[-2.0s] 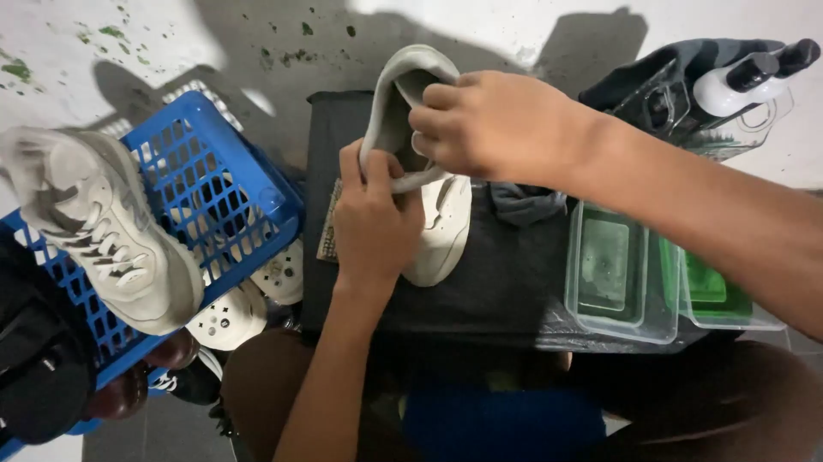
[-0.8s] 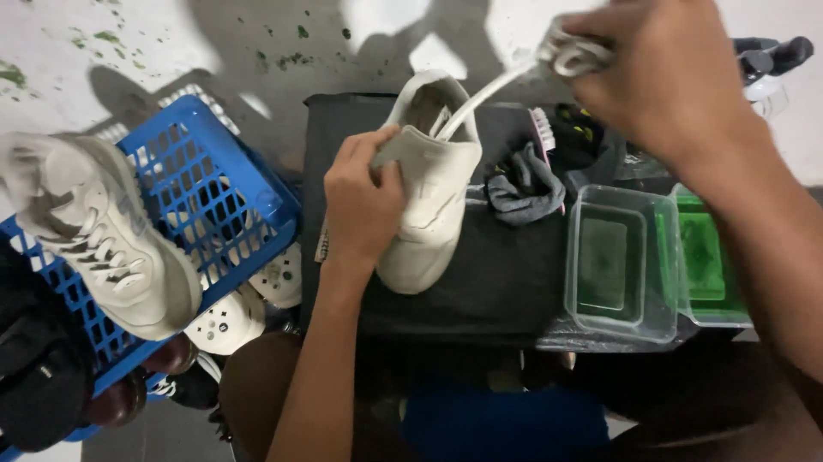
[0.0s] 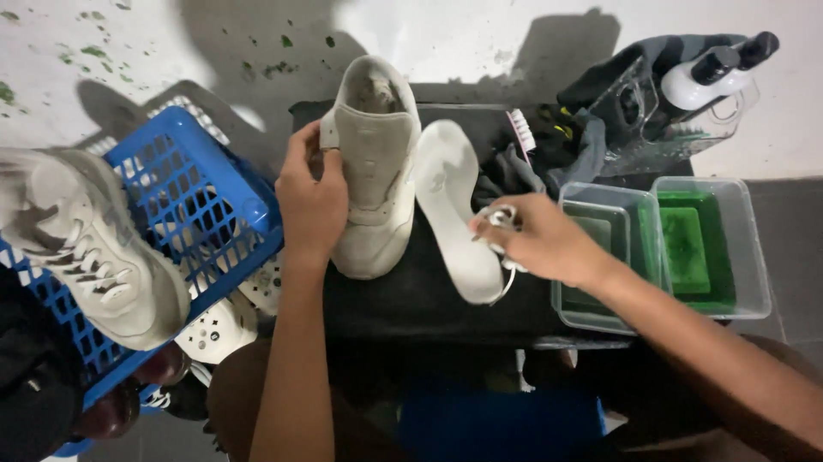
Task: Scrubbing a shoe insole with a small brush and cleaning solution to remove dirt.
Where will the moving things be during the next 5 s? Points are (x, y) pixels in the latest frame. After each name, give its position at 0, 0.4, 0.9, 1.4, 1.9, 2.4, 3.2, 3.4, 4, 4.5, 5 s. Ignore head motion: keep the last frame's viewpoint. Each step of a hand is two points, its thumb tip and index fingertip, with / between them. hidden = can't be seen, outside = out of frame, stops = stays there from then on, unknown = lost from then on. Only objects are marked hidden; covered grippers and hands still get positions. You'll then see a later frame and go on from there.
white insole: (455, 212) (451, 211) (449, 204) (472, 143) (460, 110) (464, 121) (408, 96) (337, 115) (350, 114) (394, 146) (460, 199)
white shoelace: (502, 225) (491, 237) (480, 243) (515, 186) (532, 151) (535, 145) (510, 169) (493, 141) (413, 109) (411, 105) (409, 100)
left hand: (335, 152)/(329, 120) (320, 156)/(327, 129) (362, 171)/(327, 100) (386, 178)/(325, 109) (397, 180)/(328, 99) (380, 154)/(350, 128) (406, 169)/(382, 129) (359, 166)/(316, 128) (372, 165)/(335, 129) (413, 202)/(376, 167) (460, 231)/(442, 197)
right hand: (477, 232)/(479, 242) (475, 247)/(477, 241) (454, 265)/(468, 253) (484, 185)/(483, 190) (523, 167)/(520, 143) (509, 153)/(494, 156) (492, 182)/(498, 169) (467, 141)/(471, 130) (417, 94)/(419, 126) (465, 119)/(444, 114) (530, 174)/(526, 168)

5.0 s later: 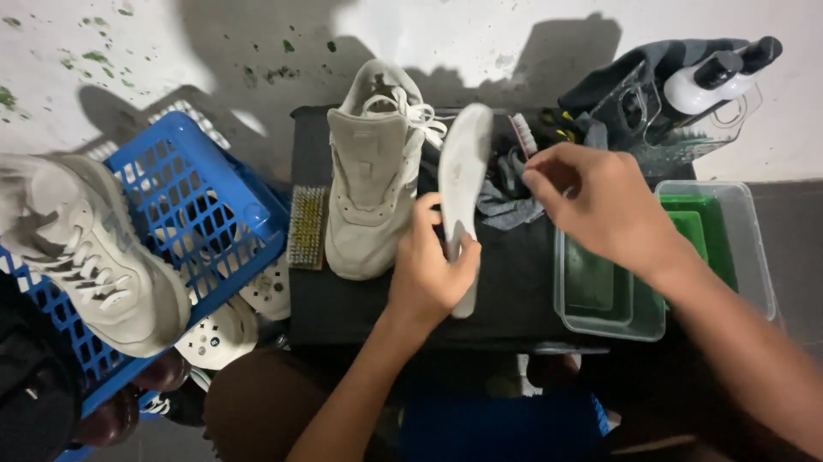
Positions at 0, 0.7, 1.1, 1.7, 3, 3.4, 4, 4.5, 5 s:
white insole: (463, 205) (450, 210) (452, 207) (467, 146) (466, 207) (464, 224) (456, 234) (452, 235) (443, 234)
wooden scrub brush: (306, 227) (315, 202) (314, 207) (457, 215) (715, 214) (717, 210) (726, 205) (740, 199) (597, 218)
left hand: (463, 238)/(445, 203) (312, 209)/(289, 178) (325, 214)/(281, 174) (463, 229)/(421, 173) (448, 256)/(463, 205) (482, 276)/(473, 223) (462, 285)/(466, 242) (469, 282)/(461, 259) (448, 298)/(453, 242)
right hand: (533, 180)/(529, 174) (469, 259)/(457, 237) (466, 270)/(453, 248) (487, 233)/(467, 166) (699, 240)/(724, 242) (700, 232)/(730, 238) (705, 230)/(741, 213) (712, 219)/(754, 222) (608, 233)/(588, 198)

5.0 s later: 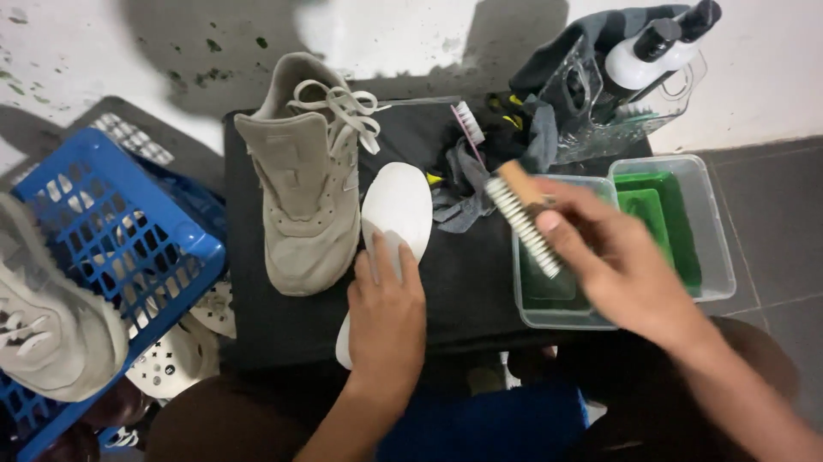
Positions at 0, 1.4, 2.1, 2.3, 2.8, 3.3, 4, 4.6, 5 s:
white insole: (388, 240) (364, 253) (356, 255) (352, 255) (355, 254) (354, 253) (359, 250) stops
wooden scrub brush: (527, 218) (398, 194) (387, 200) (376, 225) (397, 194) (377, 219) (387, 192) (384, 191) (395, 188)
left hand: (403, 306)/(401, 246) (370, 300)/(376, 275) (371, 303)/(365, 265) (376, 286)/(368, 264) (376, 279)/(366, 265) stops
right hand: (547, 230)/(528, 192) (405, 227)/(405, 191) (396, 241)/(406, 229) (387, 264)/(410, 255) (399, 225)/(405, 197) (384, 251)/(395, 239) (392, 225)/(399, 202) (393, 223)/(395, 201) (398, 218)/(414, 208)

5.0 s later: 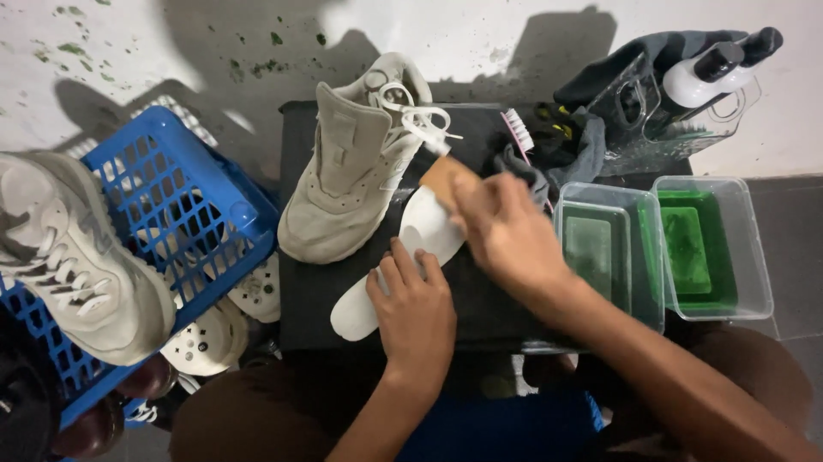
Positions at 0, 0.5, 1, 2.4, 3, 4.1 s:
wooden scrub brush: (451, 186) (432, 211) (439, 202) (446, 201) (458, 185) (440, 205)
right hand: (452, 215)/(467, 207) (443, 247)/(461, 246) (443, 237)/(443, 210) (451, 234)/(455, 216) (461, 224)/(464, 180) (445, 240)/(443, 194)

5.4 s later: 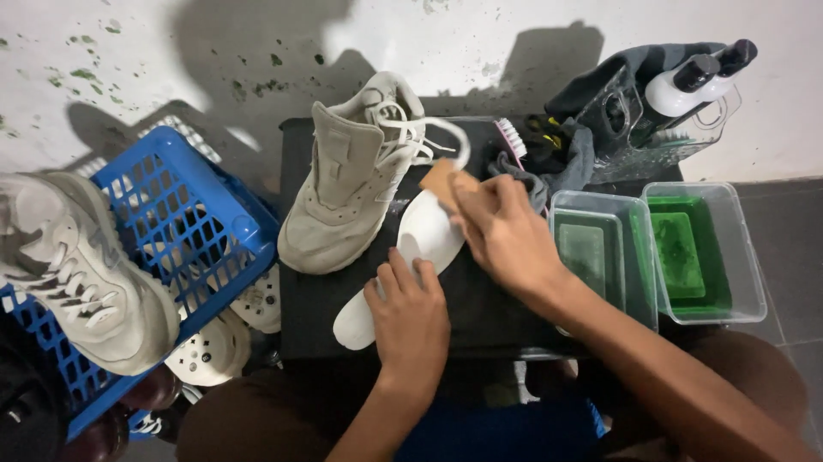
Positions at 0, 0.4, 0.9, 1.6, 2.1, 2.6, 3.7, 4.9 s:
wooden scrub brush: (449, 187) (437, 200) (435, 210) (463, 185) (456, 193) (435, 213) (429, 224) (431, 227)
right hand: (456, 220)/(454, 184) (446, 236)/(441, 195) (443, 244)/(439, 198) (460, 218)/(469, 185) (456, 227)/(457, 189) (440, 250)/(438, 200) (431, 255)/(453, 230) (436, 264)/(436, 219)

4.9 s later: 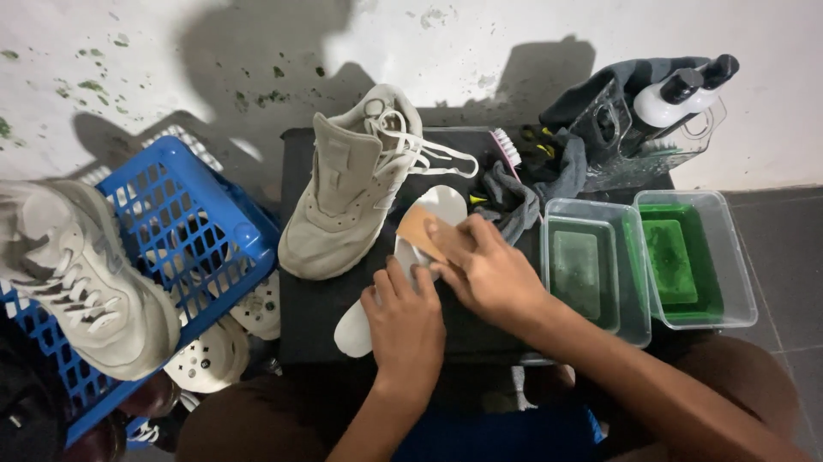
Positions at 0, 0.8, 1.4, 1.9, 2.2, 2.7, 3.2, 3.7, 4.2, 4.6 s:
wooden scrub brush: (430, 234) (438, 212) (437, 213) (427, 230) (427, 228) (422, 243) (426, 233) (431, 221) stops
left hand: (432, 306)/(417, 270) (413, 290)/(410, 271) (413, 297)/(412, 281) (411, 304)/(417, 271) (412, 304)/(416, 269) (411, 304)/(417, 278) (415, 310)/(414, 268) (408, 304)/(414, 270) (417, 311)/(415, 272) (414, 313)/(413, 277)
right hand: (435, 270)/(434, 226) (446, 245)/(443, 201) (447, 247)/(456, 240) (433, 262)/(429, 222) (434, 257)/(442, 226) (428, 273)/(436, 243) (434, 265)/(439, 239) (441, 252)/(435, 213) (435, 267)/(451, 246) (439, 256)/(433, 212)

